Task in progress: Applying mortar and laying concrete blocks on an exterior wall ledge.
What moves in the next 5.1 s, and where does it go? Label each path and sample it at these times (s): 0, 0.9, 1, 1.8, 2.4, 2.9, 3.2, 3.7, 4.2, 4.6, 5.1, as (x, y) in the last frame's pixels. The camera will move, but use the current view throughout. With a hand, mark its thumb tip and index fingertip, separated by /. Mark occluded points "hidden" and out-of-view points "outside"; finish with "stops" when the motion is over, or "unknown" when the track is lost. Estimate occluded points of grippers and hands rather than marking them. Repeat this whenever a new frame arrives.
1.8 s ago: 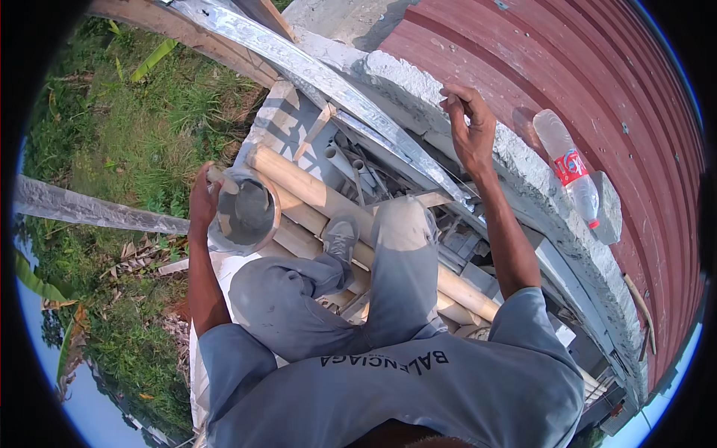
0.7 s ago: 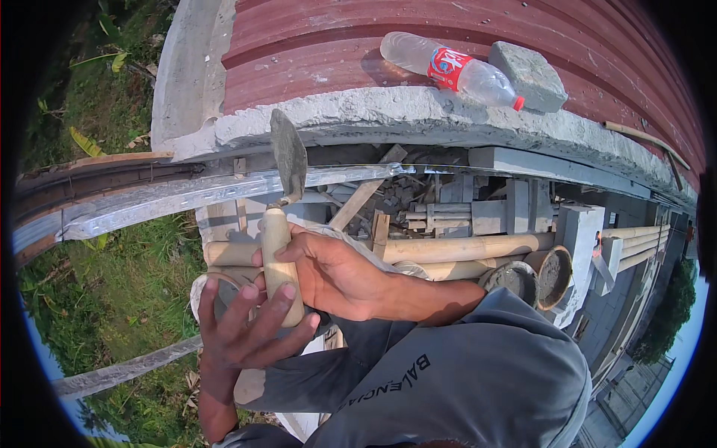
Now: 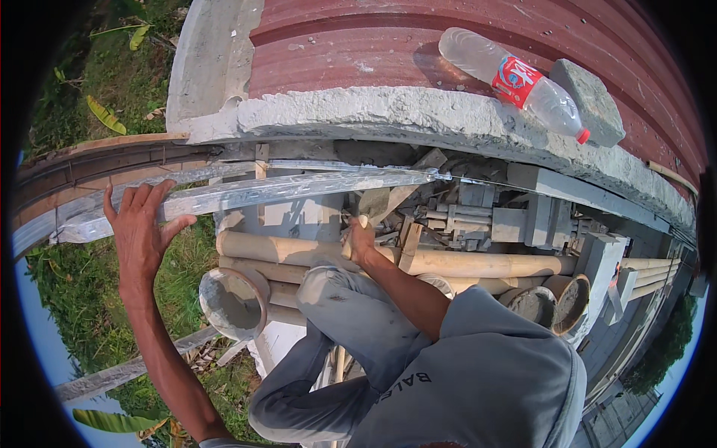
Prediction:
steel trowel with wooden handle: (369, 213) (319, 224) (346, 207) (356, 170) (384, 211) (371, 212) (353, 218) (385, 169) (372, 193) (346, 178) (372, 200)
left hand: (188, 222)/(165, 183) (192, 227)/(162, 195) (193, 228)/(166, 196) (201, 217)/(170, 185) (199, 220)/(169, 189) (193, 230)/(161, 199) (193, 226)/(163, 196) (194, 225)/(164, 195) (188, 231)/(158, 202) stops
right hand: (349, 215)/(351, 220) (328, 233)/(334, 219) (340, 228)/(348, 217) (334, 207)/(348, 196) (379, 178)/(380, 170) (374, 222)/(380, 202) (362, 213)/(372, 205) (364, 174)/(361, 176) (360, 198)/(366, 205) (342, 208)/(351, 209) (356, 214)/(365, 217)

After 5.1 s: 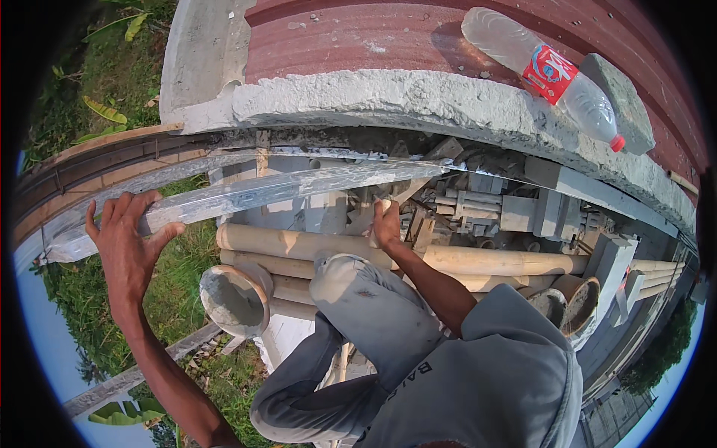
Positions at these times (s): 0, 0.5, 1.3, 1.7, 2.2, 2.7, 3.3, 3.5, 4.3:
steel trowel with wooden handle: (388, 190) (376, 179) (377, 185) (409, 210) (500, 195) (483, 186) (481, 203) (472, 185) (473, 191)
left hand: (181, 232)/(149, 198) (184, 229)/(152, 193) (184, 230)/(150, 197) (179, 218)/(147, 188) (185, 209)/(153, 183) (173, 213)/(144, 185) stops
right hand: (370, 204)/(379, 207) (355, 197)/(369, 195) (363, 196)/(369, 201) (403, 232)/(405, 226) (484, 198)/(488, 204) (473, 192)/(482, 197) (466, 221)/(479, 218) (470, 212)/(474, 204) (460, 214)/(474, 205)

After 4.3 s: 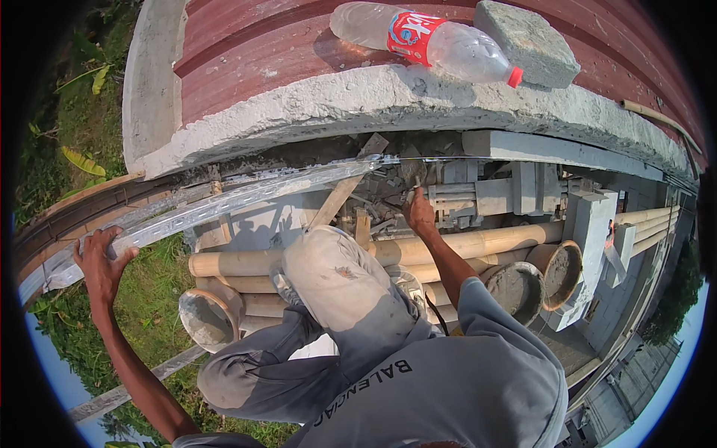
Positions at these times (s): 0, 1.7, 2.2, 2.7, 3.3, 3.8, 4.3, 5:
steel trowel with wooden handle: (412, 179) (429, 198) (431, 195) (448, 191) (370, 236) (326, 195) (300, 184) (325, 187)
right hand: (404, 205)/(417, 193) (421, 223)/(431, 216) (415, 218)/(426, 213) (429, 216)/(441, 208) (376, 251)/(378, 255) (307, 202)/(317, 206) (293, 213)/(305, 209) (300, 212)/(314, 208)

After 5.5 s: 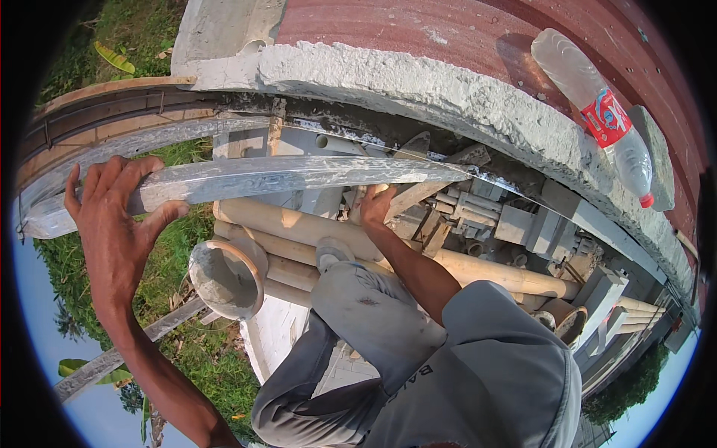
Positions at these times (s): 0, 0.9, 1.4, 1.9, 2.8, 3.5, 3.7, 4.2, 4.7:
steel trowel with wooden handle: (399, 168) (409, 179) (371, 193) (344, 191) (542, 367) (510, 358) (505, 340) (510, 334) (515, 354)
left hand: (180, 210)/(152, 160) (180, 207)/(150, 159) (179, 210)/(148, 163) (191, 196)/(158, 148) (173, 157)/(156, 120) (177, 190)/(162, 144) (173, 160)/(156, 125) (172, 159)/(154, 121) (174, 167)/(147, 129)
right hand: (364, 180)/(378, 180) (383, 193)/(392, 198) (363, 210)/(378, 198) (336, 218)/(344, 203) (528, 378)/(530, 380) (504, 363)/(499, 370) (499, 343)/(494, 350) (508, 341)/(496, 335) (510, 363)/(501, 360)

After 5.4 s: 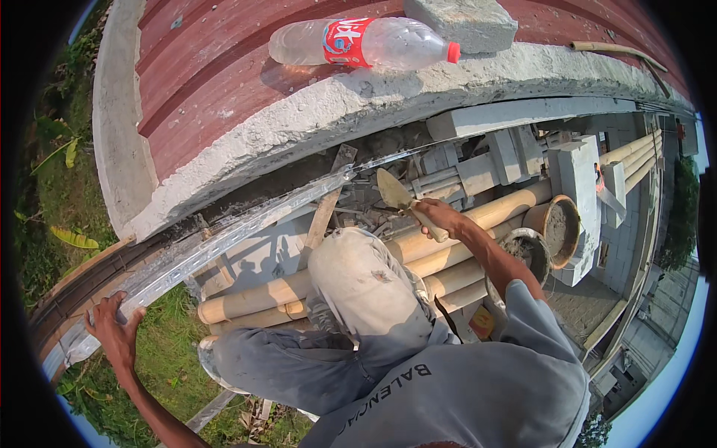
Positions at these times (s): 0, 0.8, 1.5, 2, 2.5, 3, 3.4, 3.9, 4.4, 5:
steel trowel with wooden handle: (403, 203) (392, 187) (408, 160) (403, 181) (389, 171) (415, 165) (398, 163) (538, 268) (511, 286) (497, 279)
left hand: (144, 310)/(120, 301) (143, 309)/(119, 301) (145, 308)/(119, 298) (144, 309)/(120, 300) (145, 308)/(121, 299) (144, 309)/(120, 299) (146, 310)/(120, 300) (134, 305)/(115, 294) (135, 300)/(116, 288) (135, 298)/(115, 286)
right hand: (413, 204)/(411, 208) (396, 203)/(405, 198) (413, 169)/(405, 179) (408, 192)/(403, 201) (396, 192)/(405, 182) (418, 184)/(427, 178) (405, 176)/(401, 184) (529, 292)/(539, 286) (510, 295)/(515, 293) (493, 283)/(486, 289)

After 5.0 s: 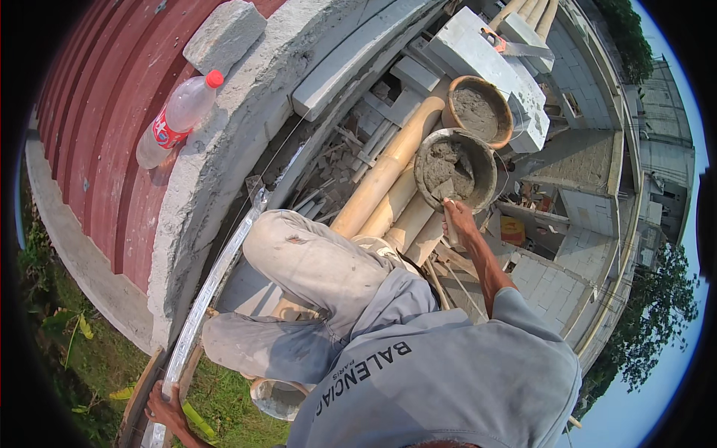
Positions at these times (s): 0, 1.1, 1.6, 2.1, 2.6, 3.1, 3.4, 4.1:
steel trowel with wooden handle: (447, 194) (253, 180) (253, 204) (257, 256) (231, 278) (236, 204) (259, 186) (491, 179)
right hand: (444, 200)/(444, 209) (285, 180)/(278, 163) (290, 215)/(274, 201) (265, 263)/(274, 261) (248, 291)/(253, 283) (276, 192)/(254, 192) (297, 186)/(281, 179) (501, 200)/(509, 192)

